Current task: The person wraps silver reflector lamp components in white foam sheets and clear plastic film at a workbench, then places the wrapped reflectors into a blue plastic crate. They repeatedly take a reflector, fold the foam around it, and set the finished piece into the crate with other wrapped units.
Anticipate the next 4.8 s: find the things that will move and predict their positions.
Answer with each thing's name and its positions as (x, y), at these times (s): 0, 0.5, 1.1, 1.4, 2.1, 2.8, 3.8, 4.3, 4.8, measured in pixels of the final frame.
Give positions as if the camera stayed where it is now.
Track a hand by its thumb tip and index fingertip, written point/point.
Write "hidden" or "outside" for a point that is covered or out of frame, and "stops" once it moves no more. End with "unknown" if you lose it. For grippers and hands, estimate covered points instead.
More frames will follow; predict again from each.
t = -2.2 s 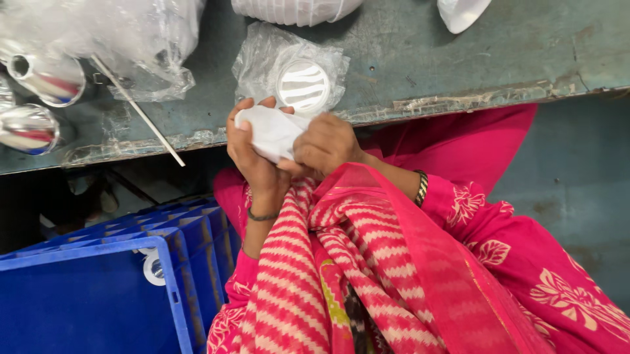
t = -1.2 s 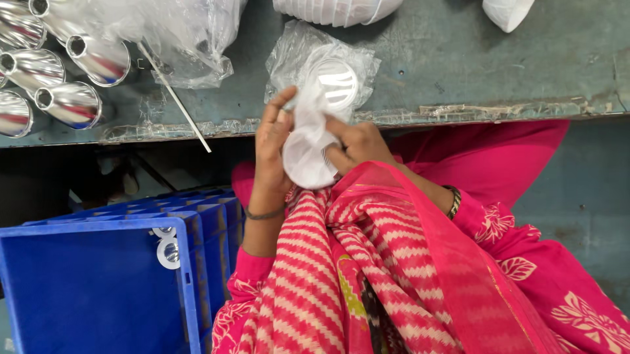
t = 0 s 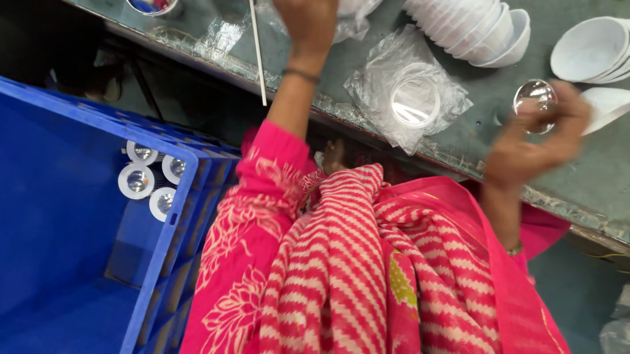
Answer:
silver reflector cup: (535, 106) (524, 110) (524, 110) (524, 110) (523, 104) (345, 119) (385, 127) (395, 139) (392, 138)
clear round lens: hidden hidden hidden hidden hidden (399, 96) (419, 137) stops
clear plastic bag of white sheets: (345, 15) outside outside outside (341, 11) stops
right hand: (512, 91)/(546, 78) (379, 2)/(389, 0) (362, 56)/(364, 50) (452, 75)/(462, 60) (482, 114)/(531, 61) (392, 122)/(396, 70) (415, 171)/(432, 101) (413, 173)/(423, 104) (409, 173)/(417, 105)

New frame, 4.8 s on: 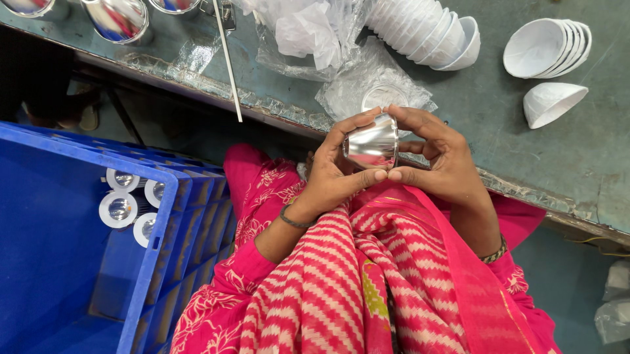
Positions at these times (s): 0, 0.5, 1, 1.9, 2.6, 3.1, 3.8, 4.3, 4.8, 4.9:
silver reflector cup: (371, 143) (373, 140) (429, 90) (439, 162) (438, 151) (418, 176) (357, 158) (8, 59) (71, 73) (81, 76)
clear round lens: (396, 143) (396, 141) (451, 97) (451, 169) (455, 158) (416, 159) (375, 161) hidden hidden hidden
left hand: (382, 175)/(371, 117) (381, 172)/(371, 116) (417, 129)/(423, 56) (429, 174)/(429, 151) (398, 159)/(394, 130) (392, 166)/(387, 154) (312, 164)/(327, 142) (7, 54)/outside unknown
right hand: (390, 176)/(392, 111) (388, 174)/(390, 109) (417, 130)/(453, 53) (445, 173)/(440, 143) (439, 155)/(426, 131) (406, 169)/(394, 155) (385, 136)/(365, 127) (343, 273)/(308, 259) (345, 261)/(312, 249) (346, 258)/(314, 248)

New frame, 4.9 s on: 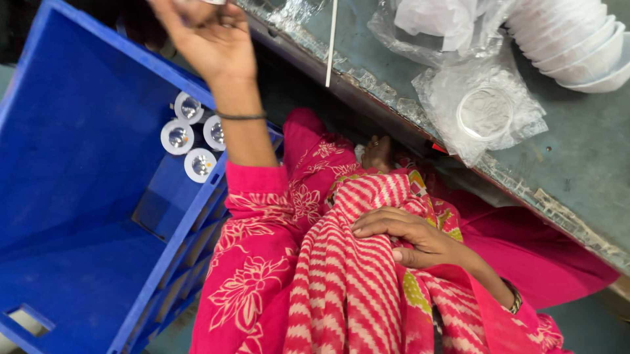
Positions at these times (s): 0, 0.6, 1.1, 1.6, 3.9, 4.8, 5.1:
silver reflector cup: (205, 4) (297, 16) outside stops
white wrapping sheet: hidden hidden hidden (597, 80) (611, 128) stops
clear round lens: hidden (297, 18) outside stops
clear round lens: hidden hidden hidden hidden (473, 111) (451, 128) (480, 168)
left hand: (158, 4)/(180, 1) (320, 13)/outside (323, 27)/(279, 1) (427, 114)/(422, 111) outside (457, 141)/(453, 97) (469, 186)/(496, 136)
right hand: (395, 258)/(361, 235) (393, 253)/(360, 233) (460, 179)/(446, 167) (554, 93)/(617, 53) (457, 132)/(473, 91) (449, 153)/(468, 128) (461, 194)/(501, 155)

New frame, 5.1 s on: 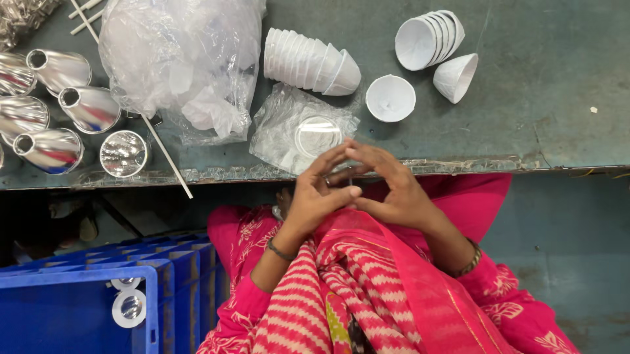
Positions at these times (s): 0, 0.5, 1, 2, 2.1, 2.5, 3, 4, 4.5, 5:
silver reflector cup: hidden hidden hidden hidden hidden hidden (318, 161) hidden hidden (398, 104)
white wrapping sheet: (391, 98) (391, 98) (391, 98) (377, 157) (379, 158) (358, 144) (342, 125) (387, 142) (371, 171) (151, 172)
clear round lens: (349, 172) (402, 96) hidden hidden hidden hidden hidden hidden hidden hidden
left hand: (354, 190)/(345, 141) (345, 159)/(346, 140) (317, 133)/(324, 119) (401, 174)/(402, 134) (403, 175)/(402, 135) (370, 149)/(362, 118) (318, 135)/(317, 106) (368, 172)/(361, 135) (348, 161)/(348, 159) (107, 221)/(121, 198)
right hand: (352, 200)/(351, 156) (395, 124)/(389, 73) (385, 109)/(390, 58) (377, 151)/(379, 134) (378, 151)/(380, 136) (385, 155)/(388, 147) (375, 154)/(384, 128) (398, 147)/(393, 126) (390, 150)/(387, 142) (412, 95)/(420, 81)

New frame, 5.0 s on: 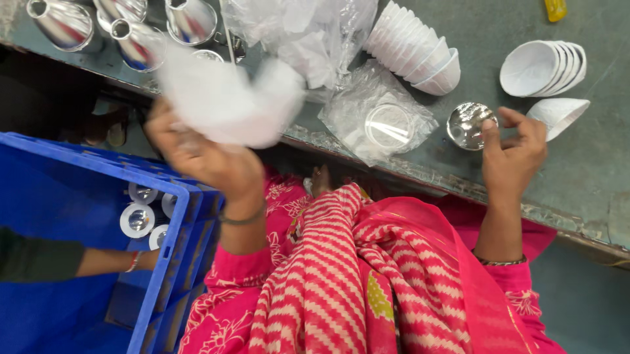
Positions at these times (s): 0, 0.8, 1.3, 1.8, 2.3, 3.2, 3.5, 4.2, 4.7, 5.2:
silver reflector cup: (471, 126) (486, 123) (486, 123) (486, 123) (486, 126) (465, 136) (449, 151) (448, 162) (444, 161) (451, 166)
clear round lens: hidden hidden hidden hidden (476, 124) (484, 137) (485, 163) (499, 170) (495, 167) (475, 171)
clear plastic bag of white sheets: (300, 34) outside outside (317, 24) stops
left hand: (177, 131)/(191, 115) (366, 41)/(367, 23) (383, 19)/outside (382, 122)/(367, 45) (426, 142)/(426, 96) (475, 162)/(469, 115) (454, 169)/(452, 122) (436, 172)/(450, 128) (444, 176)/(452, 129) (456, 182)/(463, 138)
right hand: (487, 122)/(502, 111) (361, 54)/(379, 14) (355, 59)/(362, 37) (377, 156)/(392, 102) (468, 147)/(472, 98) (463, 161)/(487, 118) (489, 183)/(522, 127) (490, 203)/(537, 134) (476, 202)/(515, 143) (462, 210)/(494, 144)

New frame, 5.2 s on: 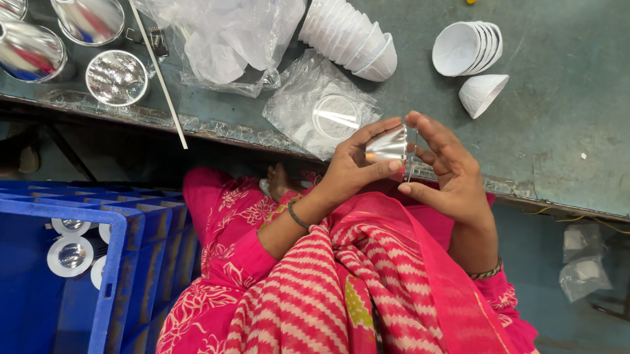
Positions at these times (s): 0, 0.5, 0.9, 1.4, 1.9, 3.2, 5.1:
silver reflector cup: (388, 150) (392, 153) (401, 169) (399, 167) (401, 155) (384, 168) (114, 66)
clear round lens: (409, 152) (410, 154) (418, 171) (409, 169) (408, 160) (382, 174) (129, 72)
left hand: (395, 164)/(396, 121) (398, 167)/(404, 127) (412, 178)/(419, 144) (410, 179)/(410, 134) (396, 176)/(391, 136) (386, 173)/(379, 155) (126, 59)/(85, 48)
right hand: (403, 189)/(422, 125) (405, 191)/(415, 131) (413, 202)/(422, 145) (391, 193)/(405, 152) (424, 160)/(418, 138) (405, 181)/(399, 157) (415, 115)/(420, 109)

